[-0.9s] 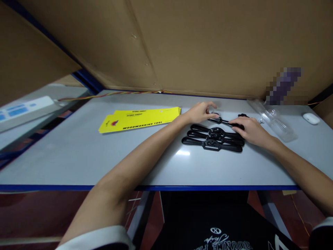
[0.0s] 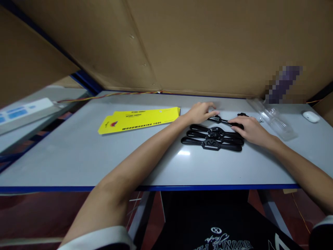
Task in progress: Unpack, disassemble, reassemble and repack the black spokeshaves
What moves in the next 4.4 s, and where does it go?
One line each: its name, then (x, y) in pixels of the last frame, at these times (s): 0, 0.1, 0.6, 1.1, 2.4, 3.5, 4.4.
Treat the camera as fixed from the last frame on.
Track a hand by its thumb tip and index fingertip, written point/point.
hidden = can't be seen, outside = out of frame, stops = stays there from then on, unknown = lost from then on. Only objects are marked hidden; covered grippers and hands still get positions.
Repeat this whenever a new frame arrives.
left hand: (218, 112)/(215, 110) (216, 111)/(215, 111) (217, 120)/(216, 110) (214, 114)/(216, 111) (233, 116)/(228, 119) (213, 118)/(212, 113) (232, 113)/(231, 119)
right hand: (232, 126)/(224, 125) (232, 126)/(224, 125) (232, 126)/(225, 124) (232, 126)/(225, 125) (233, 119)/(228, 119) (257, 110)/(254, 112) (241, 116)/(238, 118)

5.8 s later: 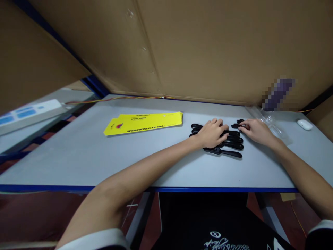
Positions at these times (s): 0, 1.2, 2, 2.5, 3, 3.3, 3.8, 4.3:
right hand: (239, 127)/(237, 128) (244, 123)/(243, 123) (247, 121)/(245, 123) (245, 121)/(245, 123) (244, 122)/(244, 123) (246, 123)/(245, 123) (245, 134)/(246, 129) (243, 134)/(245, 130)

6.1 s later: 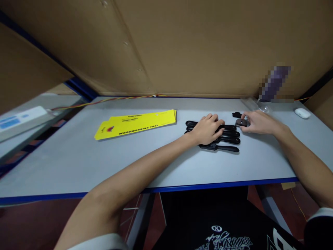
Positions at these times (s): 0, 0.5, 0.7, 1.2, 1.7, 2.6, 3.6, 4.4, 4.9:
slotted steel blade: (241, 122) (242, 122) (241, 122) (241, 122) (241, 123) (240, 122) (239, 119) (208, 140) (209, 143)
left hand: (223, 128)/(223, 125) (223, 129)/(223, 125) (223, 128)/(223, 125) (223, 128)/(223, 125) (223, 128)/(221, 125) (201, 106)/(204, 111) (203, 123)/(204, 127) (203, 122)/(202, 124) (206, 124)/(204, 127)
right hand: (242, 128)/(243, 123) (240, 127)/(238, 119) (240, 127)/(236, 121) (240, 126)/(235, 124) (240, 127)/(235, 124) (242, 114)/(243, 118) (238, 126)/(239, 119) (210, 147)/(212, 138) (233, 113)/(229, 112)

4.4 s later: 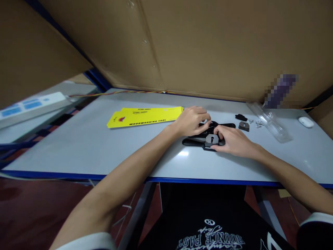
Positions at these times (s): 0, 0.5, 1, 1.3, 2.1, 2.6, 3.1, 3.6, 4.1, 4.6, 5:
black cap iron: (241, 117) (240, 117) (240, 117) (231, 119) (213, 143) (214, 143) (213, 143) stops
small silver screw: hidden hidden hidden hidden hidden (252, 120) (250, 118) (224, 127) (214, 143) stops
left hand: (209, 121)/(207, 123) (211, 124)/(208, 126) (211, 121)/(207, 124) (209, 117)/(204, 121) (211, 142)/(196, 141) (208, 142)/(197, 142) (208, 144)/(197, 143) (209, 138)/(198, 141) (208, 147)/(206, 140) stops
right hand: (213, 146)/(215, 138) (238, 116)/(234, 115) (239, 117)/(235, 114) (231, 118)/(230, 117) (233, 119)/(229, 119) (253, 123)/(249, 118) (254, 120)/(248, 118) (227, 127)/(225, 127) (217, 142)/(211, 144) stops

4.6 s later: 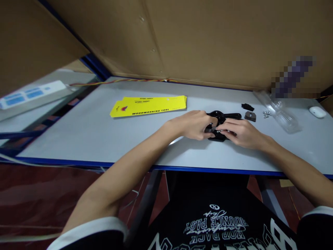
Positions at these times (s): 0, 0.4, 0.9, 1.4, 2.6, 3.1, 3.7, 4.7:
small silver screw: (216, 130) (219, 130) (221, 131) (222, 134) stops
left hand: (211, 135)/(210, 132) (213, 135)/(211, 132) (214, 135)/(213, 133) (214, 137)/(214, 132) (216, 136)/(214, 131) (218, 140)/(215, 131) stops
right hand: (222, 131)/(214, 132) (223, 131)/(216, 133) (223, 131)/(220, 135) (226, 136)/(225, 138) (221, 134)/(222, 137) (223, 136)/(225, 139) (225, 135)/(226, 139) (222, 136)/(220, 137)

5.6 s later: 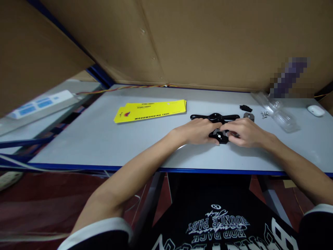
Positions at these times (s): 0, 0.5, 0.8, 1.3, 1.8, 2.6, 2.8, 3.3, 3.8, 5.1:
left hand: (218, 142)/(217, 133) (217, 142)/(216, 134) (217, 142)/(215, 134) (217, 142)/(217, 132) (207, 135)/(212, 131) (214, 136)/(204, 140) (214, 138)/(205, 140) (213, 139)/(207, 141) (214, 140)/(207, 141) (214, 140)/(206, 137)
right hand: (228, 134)/(220, 134) (223, 138)/(216, 136) (222, 137)/(224, 139) (226, 139)/(230, 140) (224, 137)/(227, 135) (223, 137)/(222, 136) (224, 137)/(217, 134) (222, 138)/(216, 138) (218, 137)/(222, 139) (219, 136)/(223, 139)

